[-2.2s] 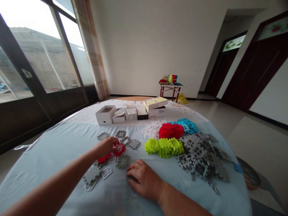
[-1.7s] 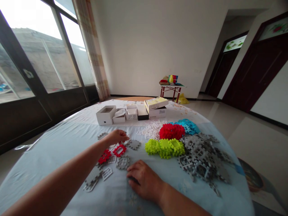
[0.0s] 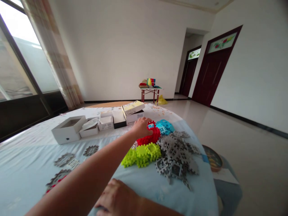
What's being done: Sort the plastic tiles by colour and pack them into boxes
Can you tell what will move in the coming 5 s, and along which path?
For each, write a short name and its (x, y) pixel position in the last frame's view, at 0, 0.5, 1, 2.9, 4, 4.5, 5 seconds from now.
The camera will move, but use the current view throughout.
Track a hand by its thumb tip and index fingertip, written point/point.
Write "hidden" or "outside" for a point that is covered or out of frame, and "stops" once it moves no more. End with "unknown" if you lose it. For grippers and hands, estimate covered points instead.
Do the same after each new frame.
grey open frame tile: (64, 160) (64, 160) hidden (159, 167) hidden hidden hidden
left hand: (152, 133)/(151, 122) (138, 127)/(136, 119) (82, 155)/(82, 154) (161, 169)/(163, 166) (72, 174)/(78, 165) (55, 171)/(61, 165) (61, 168)/(66, 163)

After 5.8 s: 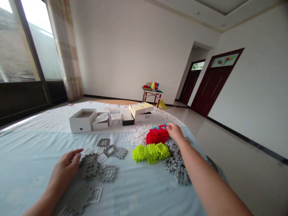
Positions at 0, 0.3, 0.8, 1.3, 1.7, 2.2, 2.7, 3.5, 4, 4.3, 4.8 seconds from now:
grey square frame tile: (111, 151) (111, 151) (111, 151) (112, 153) (149, 152) hidden hidden hidden hidden hidden hidden
grey solid square tile: (121, 153) (121, 153) (121, 153) (121, 153) (121, 153) (121, 153) (120, 155) (162, 152) (164, 161) (165, 168) (165, 168)
right hand: (168, 127)/(166, 124) (159, 128)/(156, 125) (115, 153)/(109, 152) (112, 154)/(108, 151) (153, 146)/(147, 144) (164, 147)/(159, 144) (119, 160)/(117, 155) (162, 155)/(157, 143) (145, 157)/(142, 147) (106, 185)/(103, 177) (93, 204)/(98, 192)

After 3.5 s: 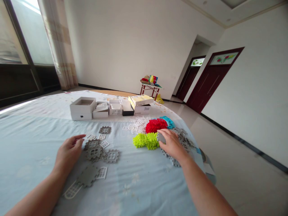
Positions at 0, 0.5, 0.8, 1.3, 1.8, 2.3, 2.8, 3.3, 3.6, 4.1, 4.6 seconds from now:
grey solid square tile: (162, 139) (164, 146) (166, 152) stops
white rectangular window insert: (102, 173) (102, 173) (102, 173) (103, 173) (129, 134) hidden hidden hidden hidden hidden hidden
right hand: (161, 142)/(157, 131) (146, 142)/(143, 134) (111, 164)/(108, 158) (100, 179)/(103, 170) (131, 134)/(129, 137) (132, 133)/(130, 131) (128, 142)/(125, 141) (161, 148)/(163, 136) (166, 150)/(168, 140) (166, 148)/(167, 138) (96, 180)/(94, 170)

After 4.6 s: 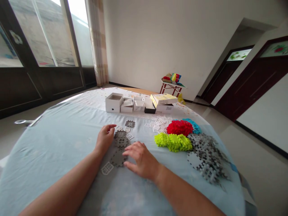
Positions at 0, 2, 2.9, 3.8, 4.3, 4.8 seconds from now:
small white window insert: (119, 128) (119, 128) (119, 128) (119, 128) (121, 129) (145, 115)
right hand: (125, 164)/(123, 155) (148, 154)/(144, 146) (139, 132)/(138, 132) (139, 151)/(136, 146) (146, 153)/(142, 150) (146, 153)/(142, 152)

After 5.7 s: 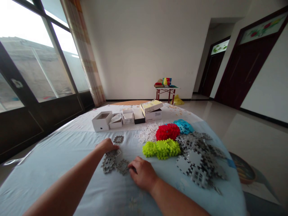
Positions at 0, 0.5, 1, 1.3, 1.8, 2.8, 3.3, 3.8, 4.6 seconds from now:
small white window insert: hidden hidden hidden (114, 147) (137, 136) hidden hidden hidden hidden
left hand: (119, 146)/(113, 147) (118, 145)/(113, 146) (118, 146)/(113, 146) (117, 145)/(112, 147) (137, 134)/(134, 138) (119, 154)/(120, 150) (116, 149)/(118, 150) unknown
right hand: (131, 169)/(128, 168) (131, 170)/(128, 168) (131, 170)/(128, 168) (131, 170)/(128, 168) (132, 170)/(129, 168) (131, 171)/(128, 169) (132, 171)/(129, 169) (140, 170)/(136, 169) (138, 172)/(135, 170)

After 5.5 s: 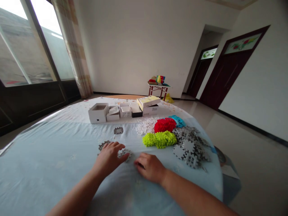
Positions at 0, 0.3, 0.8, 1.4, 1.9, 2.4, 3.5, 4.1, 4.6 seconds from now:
grey square window tile: (125, 155) (123, 153) (163, 148) hidden hidden hidden hidden hidden hidden
large grey lattice tile: (105, 147) (105, 147) (105, 147) (105, 147) (106, 148) (110, 151) (177, 150) (179, 159) (179, 159)
left hand: (127, 153)/(124, 149) (125, 155)/(124, 155) (160, 144)/(159, 148) (118, 134)/(116, 133) (107, 145)/(103, 140) (114, 146)/(110, 147) (179, 144)/(175, 143) (123, 125)/(121, 125) (120, 133)/(120, 128)
right hand: (137, 167)/(134, 166) (130, 186)/(131, 182) (129, 189)/(127, 186) (134, 180)/(131, 178) (134, 178)/(130, 179) (133, 178)/(130, 178) (135, 179)/(135, 180) (134, 180)/(130, 179) (134, 181)/(130, 180)

